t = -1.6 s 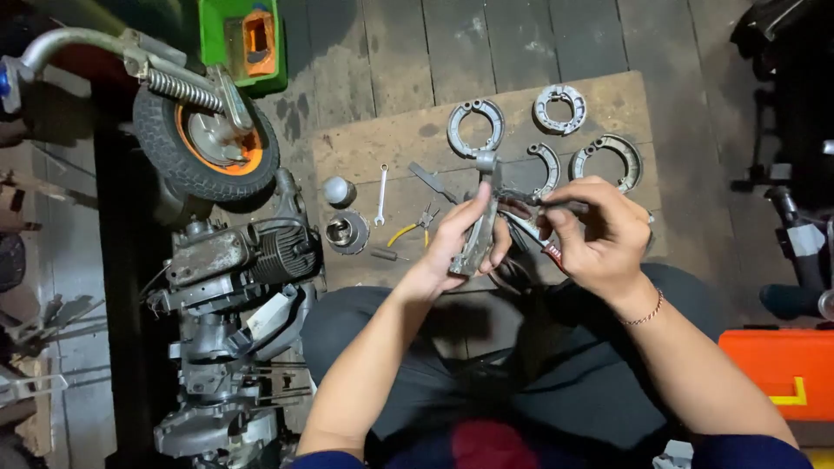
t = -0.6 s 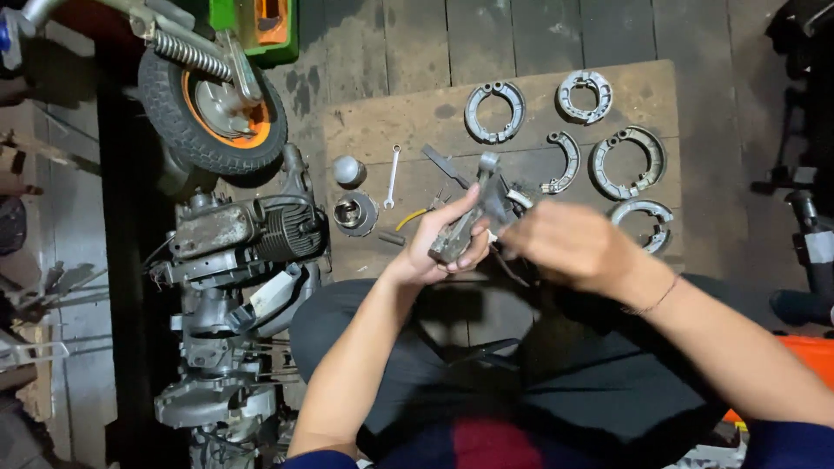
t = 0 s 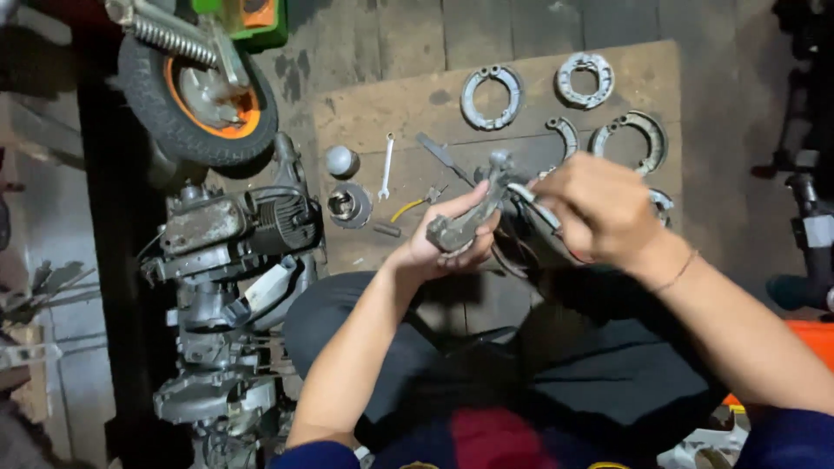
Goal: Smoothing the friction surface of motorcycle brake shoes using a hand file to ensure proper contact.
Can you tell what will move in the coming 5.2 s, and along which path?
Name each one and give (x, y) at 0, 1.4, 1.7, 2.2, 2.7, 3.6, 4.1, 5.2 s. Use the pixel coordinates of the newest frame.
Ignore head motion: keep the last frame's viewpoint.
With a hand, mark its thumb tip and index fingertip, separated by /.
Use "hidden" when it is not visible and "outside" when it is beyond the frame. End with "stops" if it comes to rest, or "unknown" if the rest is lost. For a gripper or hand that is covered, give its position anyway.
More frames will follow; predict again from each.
curved grey brake shoe: (474, 214) (483, 205) (477, 204) (477, 207) (476, 206) (485, 203) (487, 203) (492, 209)
small dark hand file: (541, 193) (552, 170) (532, 171) (534, 167) (534, 167) (515, 221) (545, 212) (554, 200)
left hand: (477, 177)/(478, 226) (472, 167)/(481, 218) (469, 169)/(479, 219) (471, 170)/(481, 221) (470, 173)/(479, 222) (478, 172)/(483, 220) (483, 174)/(483, 224) (490, 181)/(494, 238)
right hand: (546, 195)/(534, 197) (550, 184)/(534, 195) (537, 197)/(523, 204) (572, 215)/(542, 183) (552, 182)/(527, 170) (523, 225)/(510, 234) (525, 205)/(529, 213) (541, 184)/(538, 203)

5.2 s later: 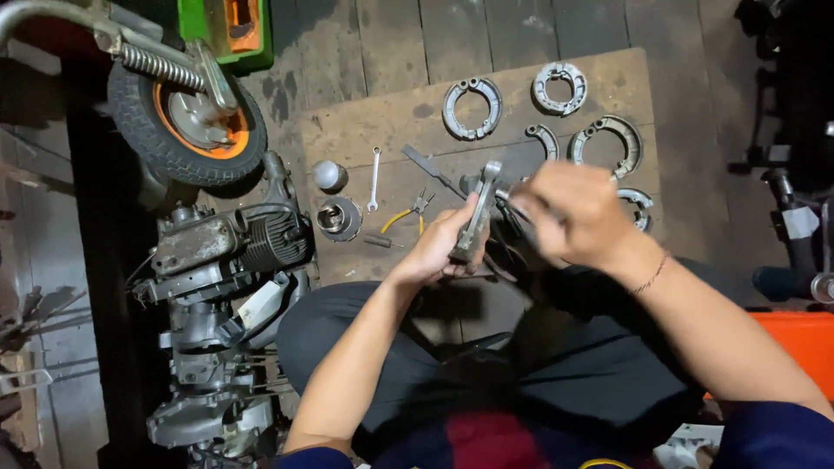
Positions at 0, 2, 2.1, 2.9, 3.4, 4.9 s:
small dark hand file: (534, 203) (535, 215) (532, 217) (548, 203) (554, 183) (532, 208)
left hand: (473, 189)/(480, 245) (471, 189)/(477, 244) (472, 192)/(477, 245) (475, 192)/(479, 249) (472, 189)/(472, 256) (454, 180)/(461, 248)
right hand: (521, 189)/(520, 207) (523, 196)/(528, 207) (529, 189)/(533, 200) (528, 190)/(533, 202) (531, 185)/(541, 201) (538, 206)/(524, 191)

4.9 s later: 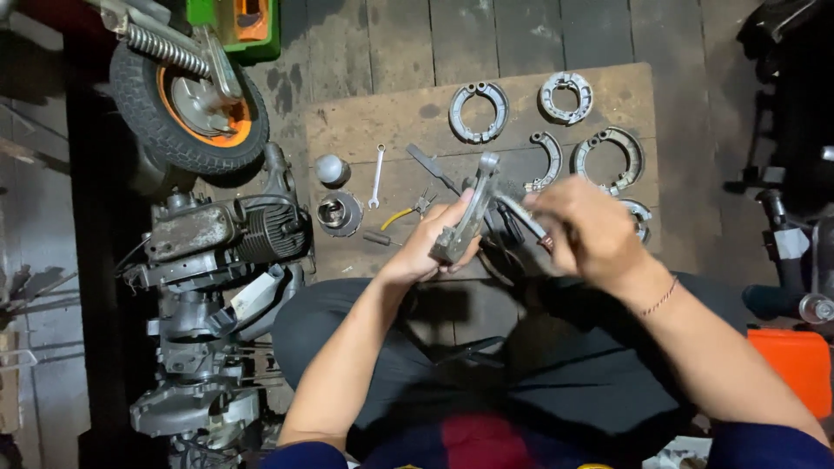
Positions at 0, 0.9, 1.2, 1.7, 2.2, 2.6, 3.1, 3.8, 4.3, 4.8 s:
small dark hand file: (537, 211) (535, 226) (539, 238) (546, 229) (551, 229) (530, 239) (524, 234) (557, 190) (570, 186) (578, 174)
left hand: (459, 180)/(463, 249) (464, 180)/(465, 245) (469, 184)/(464, 260) (470, 188)/(470, 242) (468, 184)/(467, 233) (461, 180)/(454, 239) (471, 181)/(460, 245) (474, 187)/(471, 246) (471, 183)/(463, 233) (480, 196)/(465, 242)
right hand: (544, 209)/(529, 194) (538, 216)/(530, 217) (550, 220)/(538, 213) (551, 211)/(540, 211) (552, 204)/(538, 201) (536, 222)/(524, 228) (531, 233)/(516, 235) (559, 195)/(550, 187) (568, 172)/(557, 170) (581, 168)/(562, 178)

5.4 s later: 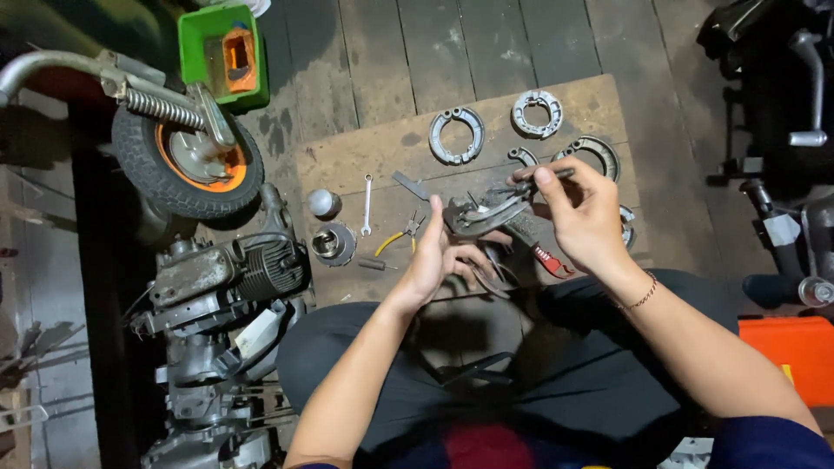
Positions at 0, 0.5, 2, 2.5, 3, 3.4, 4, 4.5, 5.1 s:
curved grey brake shoe: (482, 223) (456, 202) (437, 236) (439, 227) (432, 226) (438, 227) (439, 222) (426, 219) (420, 233)
small dark hand file: (537, 182) (533, 186) (515, 217) (501, 226) (494, 220) (471, 269) (487, 233) (490, 235) (520, 202)
left hand: (425, 196)/(490, 216) (433, 199)/(446, 193) (399, 194)/(412, 227) (413, 220)/(421, 252) (402, 220)/(413, 252) (431, 231)/(433, 267) (419, 231)/(422, 266) (439, 248)/(443, 272) (367, 215)/(379, 245)
right hand: (533, 173)/(523, 180) (538, 174)/(526, 181) (509, 216)/(499, 219) (485, 240)/(479, 237) (487, 243)/(481, 237) (483, 246)/(479, 244) (485, 252)/(477, 245) (487, 235)/(484, 220) (514, 206)/(513, 195)

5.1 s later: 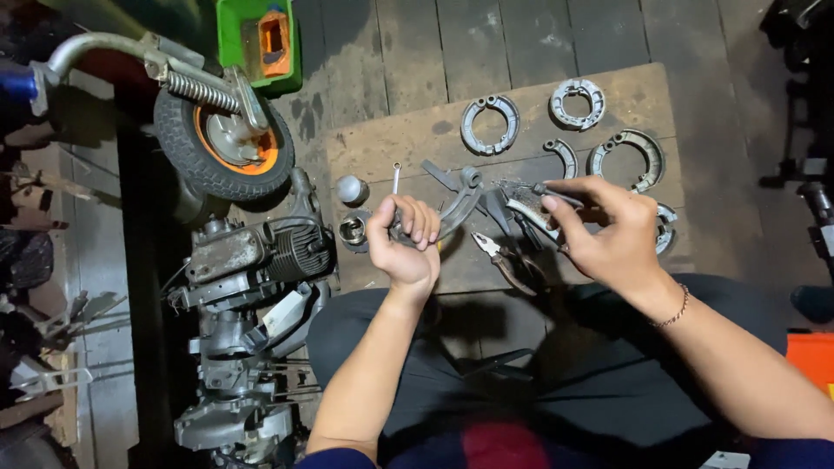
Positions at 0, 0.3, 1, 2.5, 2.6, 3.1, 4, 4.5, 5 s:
curved grey brake shoe: (443, 224) (447, 230) (449, 233) (460, 230) (460, 229) (460, 231) (465, 233) (458, 230) (460, 225)
small dark hand file: (550, 194) (538, 200) (531, 218) (533, 215) (534, 215) (530, 217) (538, 219) (536, 227) (514, 248)
left hand: (390, 203)/(401, 235) (379, 198)/(395, 231) (388, 198)/(403, 232) (416, 201)/(426, 236) (417, 202)/(426, 235) (419, 202)/(428, 236) (418, 203)/(428, 238) (413, 203)/(424, 236) (425, 210)/(434, 245)
right hand: (544, 199)/(543, 187) (545, 202)/(544, 191) (530, 216)/(527, 207) (531, 215)/(518, 207) (530, 215)/(516, 207) (528, 217)/(514, 209) (521, 214)/(519, 205) (521, 225)/(517, 218) (501, 246)/(493, 233)

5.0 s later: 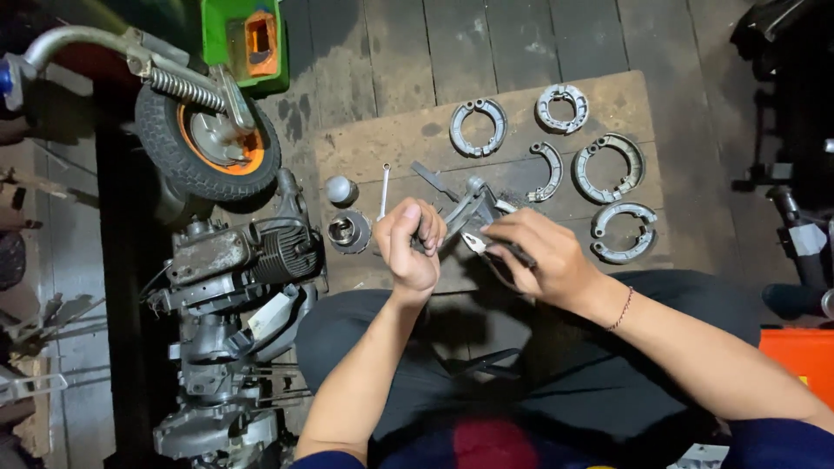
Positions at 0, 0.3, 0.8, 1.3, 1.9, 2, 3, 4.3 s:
small dark hand file: (506, 244) (494, 263) (504, 245) (503, 243) (508, 249) (486, 265) (499, 244) (489, 252)
left hand: (418, 206)/(427, 241) (440, 219)/(440, 255) (431, 221)/(434, 256) (446, 224)/(446, 259) (444, 227)/(445, 259) (442, 224)/(444, 257) (431, 221)/(438, 254) (447, 222)/(447, 258)
right hand: (494, 242)/(485, 229) (483, 249)/(477, 238) (488, 246)/(480, 236) (487, 251)/(478, 238) (488, 240)/(486, 237) (478, 254)/(476, 250) (496, 231)/(497, 234) (485, 244)/(495, 257)

